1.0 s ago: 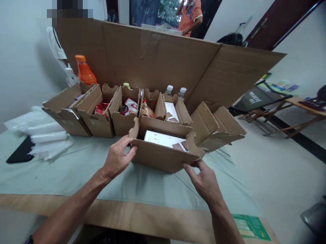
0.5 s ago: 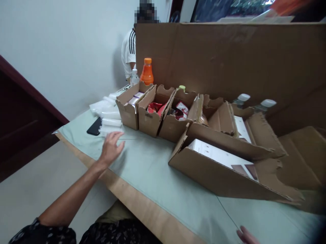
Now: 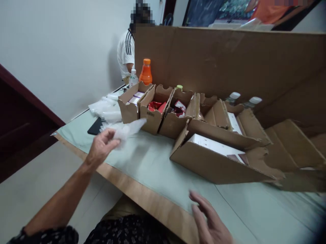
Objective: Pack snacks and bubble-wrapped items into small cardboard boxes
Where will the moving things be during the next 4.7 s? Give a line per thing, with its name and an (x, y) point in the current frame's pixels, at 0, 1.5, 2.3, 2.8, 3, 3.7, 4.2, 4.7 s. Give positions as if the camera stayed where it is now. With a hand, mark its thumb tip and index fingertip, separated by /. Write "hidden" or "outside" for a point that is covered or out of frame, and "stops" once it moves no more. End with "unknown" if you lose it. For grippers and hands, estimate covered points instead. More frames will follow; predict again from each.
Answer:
bubble wrap sheet: (125, 130) (188, 205) (183, 194) (180, 202) (161, 200) (147, 169) (149, 161) (146, 163)
left hand: (121, 138)/(122, 135) (151, 181)/(151, 179) (164, 196)/(169, 195) (150, 178)/(151, 179) (134, 188)/(141, 174) (130, 188)/(136, 180) (136, 171)/(134, 176) (134, 187)/(140, 183)
right hand: (185, 202)/(184, 188) (251, 222)/(244, 216) (195, 209)/(191, 200) (231, 216)/(229, 215) (210, 201)/(206, 201) (163, 203)/(155, 182) (161, 187)/(161, 178) (151, 187)/(144, 182)

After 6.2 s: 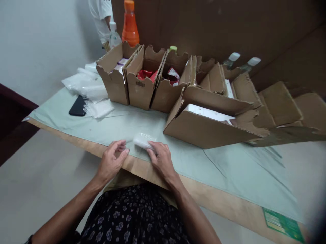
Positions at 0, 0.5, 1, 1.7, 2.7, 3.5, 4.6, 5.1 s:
cardboard box with white carton: (209, 121) (209, 121) (210, 124) (208, 123) (208, 124) (216, 152) (277, 164) (282, 162)
bubble wrap sheet: (143, 141) (170, 173) (200, 104) (188, 112) (294, 126) stops
left hand: (130, 149)/(129, 141) (156, 174)/(163, 171) (179, 138)/(175, 115) (176, 139)/(177, 117) (184, 134)/(177, 116) (175, 160)/(171, 139) (231, 164)/(228, 138) (250, 169)/(245, 145)
right hand: (147, 150)/(144, 144) (170, 180)/(168, 163) (213, 96)/(216, 97) (187, 109)/(184, 110) (231, 144)/(232, 136) (240, 185)/(253, 173) unknown

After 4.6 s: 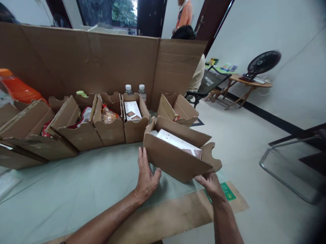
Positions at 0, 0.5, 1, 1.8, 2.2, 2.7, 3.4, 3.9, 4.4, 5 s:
cardboard box with white carton: (177, 150) (179, 147) (178, 145) (162, 119) (157, 116) stops
cardboard box with white carton: (134, 119) (134, 119) (134, 119) (134, 119) (134, 119) (132, 120) (153, 182) (106, 144) (102, 145) (102, 145)
bubble wrap sheet: (7, 183) (7, 183) (7, 183) (7, 183) (7, 183) (7, 183) (7, 183) (7, 183) outside (89, 203)
left hand: (158, 168)/(145, 147) (168, 164)/(159, 145) (171, 173)/(161, 149) (157, 159)/(153, 147) (157, 171)/(151, 151) (124, 216)/(133, 204) (122, 192)/(117, 165) (77, 170)/(73, 158) outside outside/(56, 225)

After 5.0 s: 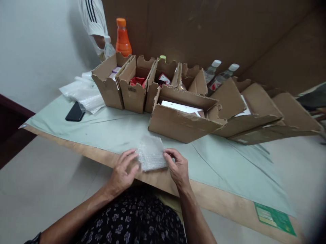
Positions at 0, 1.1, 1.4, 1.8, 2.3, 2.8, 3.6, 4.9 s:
cardboard box with white carton: (182, 117) (182, 117) (182, 117) (180, 116) (184, 116) (190, 118) stops
bubble wrap sheet: (151, 153) (166, 165) (168, 157) (169, 151) (169, 151) (169, 151) (163, 155) (140, 141)
left hand: (136, 164)/(139, 154) (148, 149)/(147, 144) (142, 144)/(140, 132) (162, 120)/(151, 94) (166, 118)/(159, 88) (149, 134)/(150, 117) (141, 146)/(139, 141) (136, 153)/(138, 143)
right hand: (164, 153)/(163, 152) (194, 171)/(191, 171) (201, 152)/(200, 150) (198, 110)/(190, 108) (166, 115)/(168, 113) (202, 138)/(197, 132) (187, 158)/(186, 157) (151, 163)/(144, 157)

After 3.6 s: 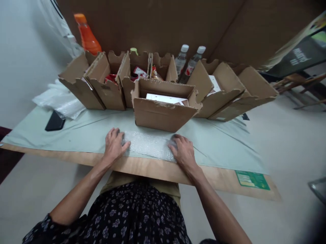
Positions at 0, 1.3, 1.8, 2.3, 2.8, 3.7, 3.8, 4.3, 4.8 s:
bubble wrap sheet: (148, 145) (125, 136) (127, 141) (126, 144) (124, 151) (146, 92) (146, 93) (140, 101) (163, 127)
left hand: (127, 141)/(125, 137) (122, 148)/(123, 139) (122, 151)/(124, 146) (120, 150)/(123, 144) (118, 153)/(118, 147) (146, 113)/(133, 95) (147, 115)/(135, 97) (142, 114)/(136, 99) (141, 114)/(133, 100)
right hand: (171, 144)/(171, 143) (138, 155)/(130, 151) (135, 150)/(131, 146) (134, 149)/(131, 145) (131, 151)/(128, 149) (153, 86)/(153, 87) (150, 87)/(149, 89) (143, 98)/(143, 101) unknown

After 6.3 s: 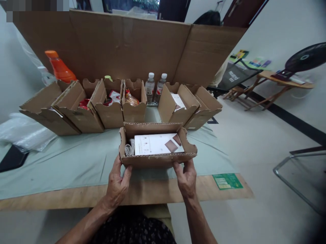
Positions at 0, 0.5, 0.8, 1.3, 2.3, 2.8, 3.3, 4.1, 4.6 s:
cardboard box with white carton: (155, 146) (153, 138) (152, 131) (161, 125) (157, 101) stops
cardboard box with orange snack bag: (134, 102) (134, 102) (134, 102) (134, 102) (134, 102) (138, 129) (158, 154) (144, 124) (144, 124)
left hand: (131, 165)/(127, 152) (136, 178)/(126, 160) (146, 181)/(144, 160) (160, 179)/(164, 157) (126, 164)/(131, 156) (112, 164)/(110, 152) (129, 165)/(125, 148) (37, 138)/(31, 134) unknown
right hand: (175, 159)/(179, 149) (175, 141)/(177, 132) (172, 126)/(174, 117) (178, 122)/(170, 116) (146, 116)/(144, 105) (154, 147)/(149, 148) (173, 171)/(175, 160) (161, 154)/(162, 151) (159, 156)/(161, 150)

